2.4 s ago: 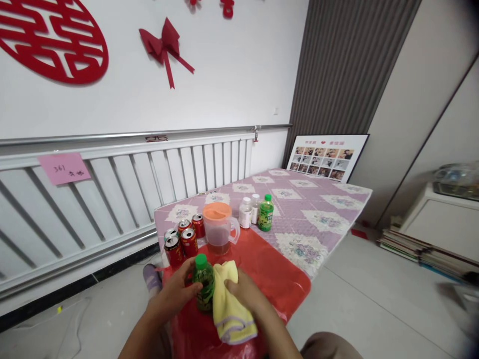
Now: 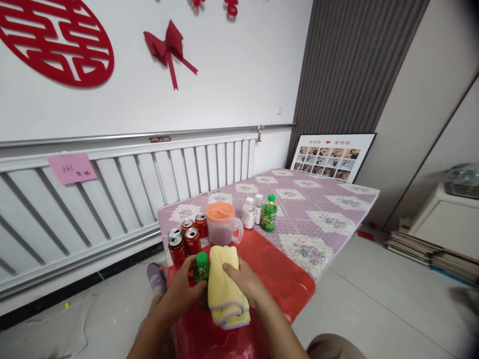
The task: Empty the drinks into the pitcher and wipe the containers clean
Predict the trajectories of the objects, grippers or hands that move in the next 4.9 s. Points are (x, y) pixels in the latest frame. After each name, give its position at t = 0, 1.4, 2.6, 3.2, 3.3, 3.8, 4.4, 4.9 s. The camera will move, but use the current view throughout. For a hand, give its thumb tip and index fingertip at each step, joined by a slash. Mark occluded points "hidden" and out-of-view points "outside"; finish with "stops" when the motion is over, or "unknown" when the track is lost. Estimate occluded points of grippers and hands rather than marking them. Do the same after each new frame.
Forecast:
small green tea bottle: (202, 280) (204, 282) (203, 280) (206, 276) (206, 276) (206, 274) (216, 273) (209, 278)
yellow cloth: (227, 287) (233, 267) (236, 280) (230, 283) (230, 281) (230, 270) (233, 275) (230, 274)
left hand: (205, 280)/(203, 258) (206, 278)/(196, 256) (201, 280)/(203, 256) (207, 276)/(204, 255) (207, 277)/(196, 254) (209, 278)/(202, 256) (217, 274)/(211, 252) (209, 282)/(200, 256)
right hand: (225, 264)/(220, 258) (233, 257)/(242, 236) (240, 276)/(235, 248) (224, 266)/(218, 256) (225, 264)/(218, 254) (228, 252)/(219, 246) (226, 259)/(219, 252) (224, 259)/(216, 252)

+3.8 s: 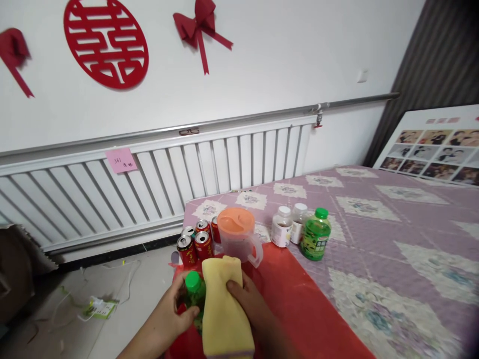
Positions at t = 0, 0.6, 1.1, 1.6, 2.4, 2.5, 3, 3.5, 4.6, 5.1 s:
small green tea bottle: (196, 299) (204, 306) (199, 305) (195, 306) (202, 309) (199, 308) (202, 308) (200, 309) (201, 311) (214, 325)
yellow cloth: (225, 308) (232, 312) (228, 311) (224, 313) (237, 310) (228, 316) (233, 319) (231, 313) (232, 319) (242, 306)
left hand: (197, 307)/(198, 274) (202, 309)/(207, 274) (197, 311)/(196, 272) (196, 310)/(195, 281) (198, 311)/(195, 281) (198, 312)/(200, 283) (193, 312)/(201, 274) (200, 311)/(199, 277) (202, 318)/(196, 275) (203, 347)/(213, 279)
right hand: (227, 282)/(221, 267) (227, 287)/(223, 273) (223, 287)/(218, 272) (224, 285)/(219, 270) (233, 279)/(227, 265) (227, 288)/(220, 272) (228, 293)/(223, 280) (229, 280)/(226, 265) (230, 287)/(225, 272) (236, 273)/(229, 270)

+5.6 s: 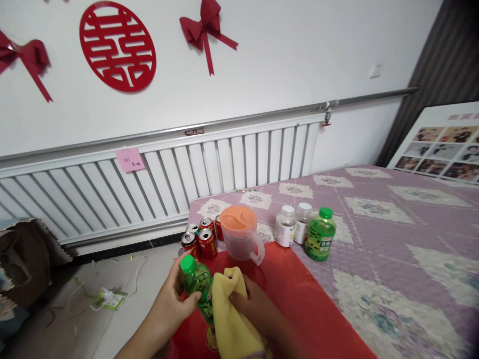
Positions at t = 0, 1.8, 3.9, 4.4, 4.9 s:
small green tea bottle: (199, 288) (199, 294) (191, 287) (196, 298) (189, 293)
yellow cloth: hidden (227, 301) (215, 311) (226, 324) (212, 312)
left hand: (200, 288)/(190, 254) (209, 313)/(206, 271) (207, 300)/(203, 269) (194, 299)/(200, 271) (203, 316)/(207, 275)

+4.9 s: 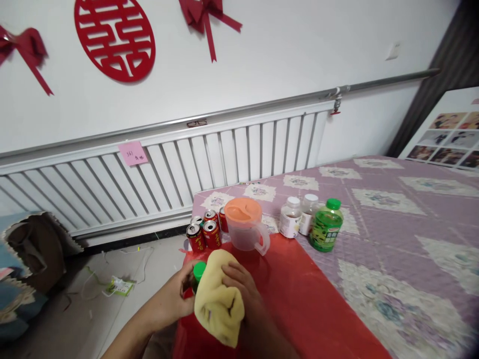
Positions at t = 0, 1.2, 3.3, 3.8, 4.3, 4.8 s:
small green tea bottle: (197, 281) (207, 294) (207, 296) (208, 297) (211, 301) (215, 300)
yellow cloth: (219, 299) (252, 291) (237, 298) (247, 308) (241, 303) (245, 304)
left hand: (211, 302)/(213, 265) (204, 297)/(208, 265) (206, 304)/(204, 269) (206, 305)/(200, 269) (207, 316)/(212, 277) (210, 310)/(213, 272)
right hand: (223, 304)/(226, 282) (264, 274)/(252, 266) (232, 273)/(227, 263) (244, 283)/(239, 270) (236, 272)/(230, 267) (241, 283)/(236, 272)

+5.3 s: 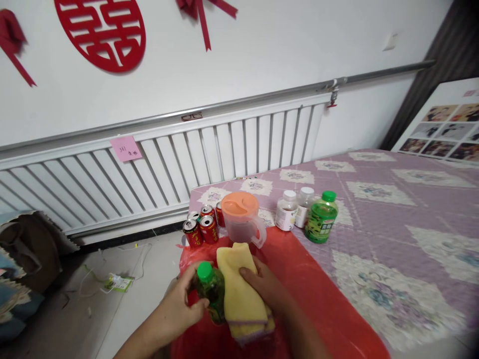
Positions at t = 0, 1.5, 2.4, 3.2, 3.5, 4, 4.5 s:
yellow cloth: (242, 292) (241, 297) (243, 301) (236, 293) (237, 281) (248, 297) (254, 282)
left hand: (208, 299)/(210, 267) (207, 291)/(207, 262) (202, 296)/(206, 259) (208, 298)/(213, 269) (206, 305)/(216, 268) (216, 314)/(211, 268) (208, 291)/(200, 255)
right hand: (239, 267)/(234, 257) (236, 275)/(233, 261) (237, 279)/(233, 266) (234, 265)/(226, 257) (232, 255)/(225, 253) (243, 277)/(239, 263) (262, 268)/(254, 252)

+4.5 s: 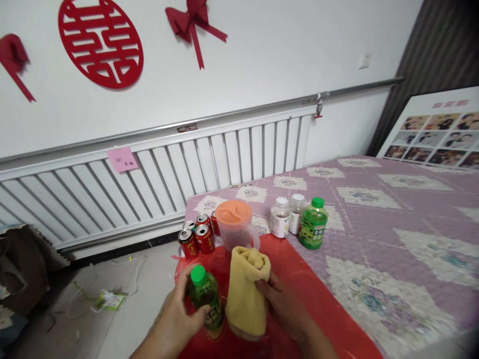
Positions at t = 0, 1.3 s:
small green tea bottle: (206, 298) (197, 281)
yellow cloth: (248, 291) (248, 301)
left hand: (202, 303)/(195, 265) (247, 320)/(250, 286)
right hand: (255, 276)/(247, 260) (246, 301)/(234, 275)

